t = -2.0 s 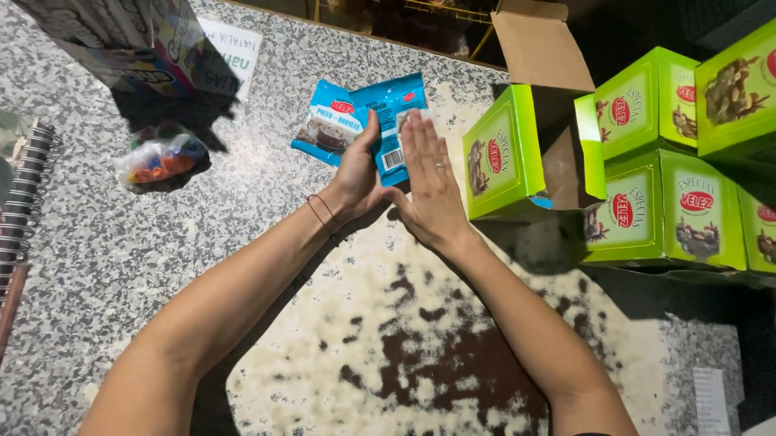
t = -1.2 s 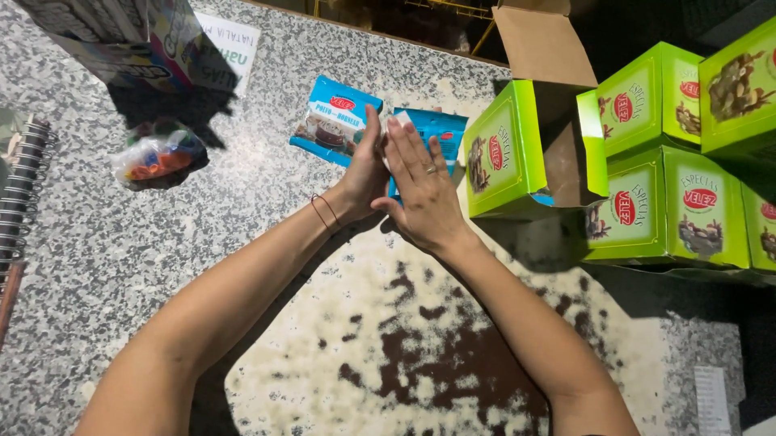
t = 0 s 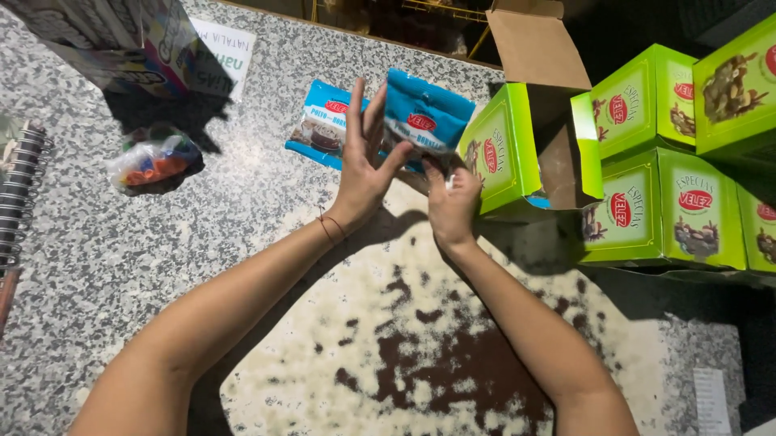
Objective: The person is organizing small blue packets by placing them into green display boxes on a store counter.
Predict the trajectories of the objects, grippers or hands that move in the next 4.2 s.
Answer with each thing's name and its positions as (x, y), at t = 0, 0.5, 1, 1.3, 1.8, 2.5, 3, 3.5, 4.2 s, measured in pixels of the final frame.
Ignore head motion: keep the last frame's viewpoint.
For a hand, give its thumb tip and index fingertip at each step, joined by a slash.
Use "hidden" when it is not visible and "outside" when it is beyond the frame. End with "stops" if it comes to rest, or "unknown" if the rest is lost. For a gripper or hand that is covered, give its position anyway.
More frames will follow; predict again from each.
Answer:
blue baking powder packet: (422, 127) (382, 115) (378, 106) (374, 105) (384, 123) (399, 139) (427, 153) (404, 151) (626, 124)
folded white wipe: (451, 179) (434, 137) (373, 149) (404, 134) (380, 146) (401, 126) (408, 123) (438, 125) (704, 75)
left hand: (412, 143)/(358, 79) (368, 113)/(397, 125) (340, 109)/(377, 120) (346, 102)/(381, 105) (365, 112)/(399, 127) (352, 103)/(413, 114) (387, 119)/(434, 132) (381, 134)/(401, 160) (372, 130)/(397, 106)
right hand: (425, 164)/(424, 166) (437, 159)/(439, 132) (383, 188)/(358, 157) (415, 169)/(394, 132) (389, 180)/(371, 148) (364, 218)/(394, 128) (366, 206)/(400, 122) (405, 168)/(448, 117) (652, 115)/(682, 70)

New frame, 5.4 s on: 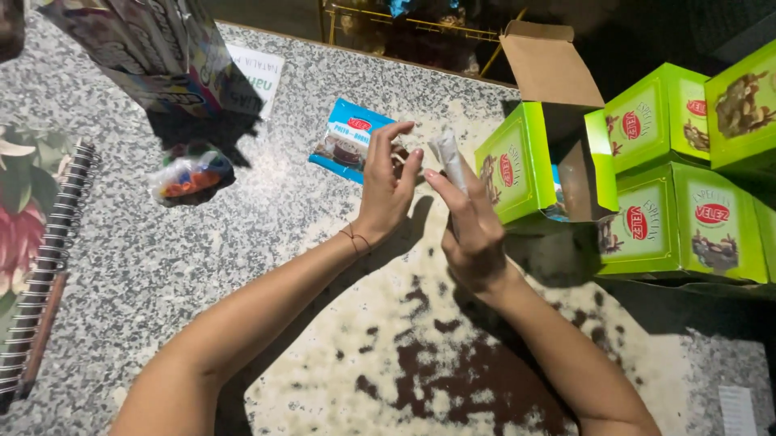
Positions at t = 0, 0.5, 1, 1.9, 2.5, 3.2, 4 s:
blue baking powder packet: (350, 142) (357, 140) (384, 140) (400, 149) (391, 146) (406, 158) (428, 169)
folded white wipe: (450, 163) (465, 143) (476, 134) (408, 161) (428, 152) (420, 141) (415, 154)
left hand: (418, 149)/(410, 121) (404, 154)/(362, 104) (387, 128)/(370, 89) (388, 122)/(413, 132) (384, 121)/(405, 125) (383, 120)/(422, 129) (368, 129)/(423, 140)
right hand: (445, 195)/(427, 171) (460, 167)/(453, 137) (461, 164)/(462, 133) (404, 198)/(388, 171) (438, 185)/(413, 153) (390, 207)/(409, 146) (387, 215)/(403, 154)

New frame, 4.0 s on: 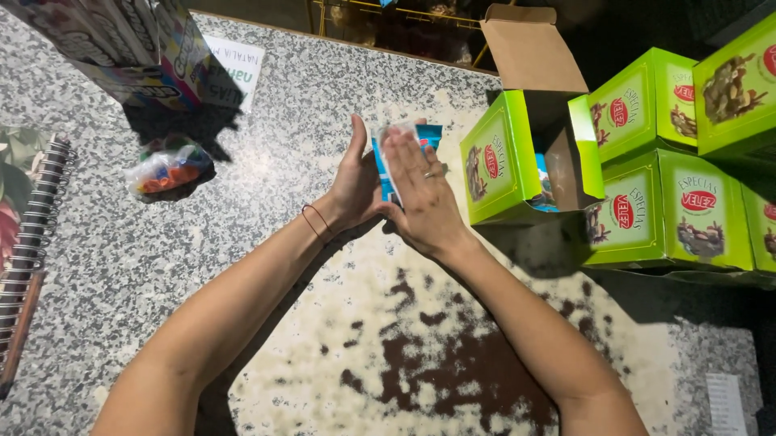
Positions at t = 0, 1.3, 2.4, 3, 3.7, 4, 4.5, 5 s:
blue baking powder packet: (409, 161) (412, 140) (380, 127) (389, 141) (403, 150) (414, 161) (393, 166) (626, 127)
folded white wipe: (396, 145) (456, 182) (398, 143) (378, 157) (376, 154) (395, 143) (425, 137) (697, 86)
left hand: (347, 121)/(405, 132) (408, 151)/(395, 112) (364, 121)/(382, 126) (368, 115)/(402, 130) (336, 121)/(412, 139) (351, 128)/(410, 139) (382, 126)/(402, 158) (363, 140)/(393, 123)
right hand: (369, 208)/(384, 146) (444, 175)/(437, 170) (413, 175)/(393, 142) (368, 205)/(365, 158) (359, 243)/(366, 158) (365, 219)/(385, 140) (400, 170)/(416, 130) (658, 101)/(706, 54)

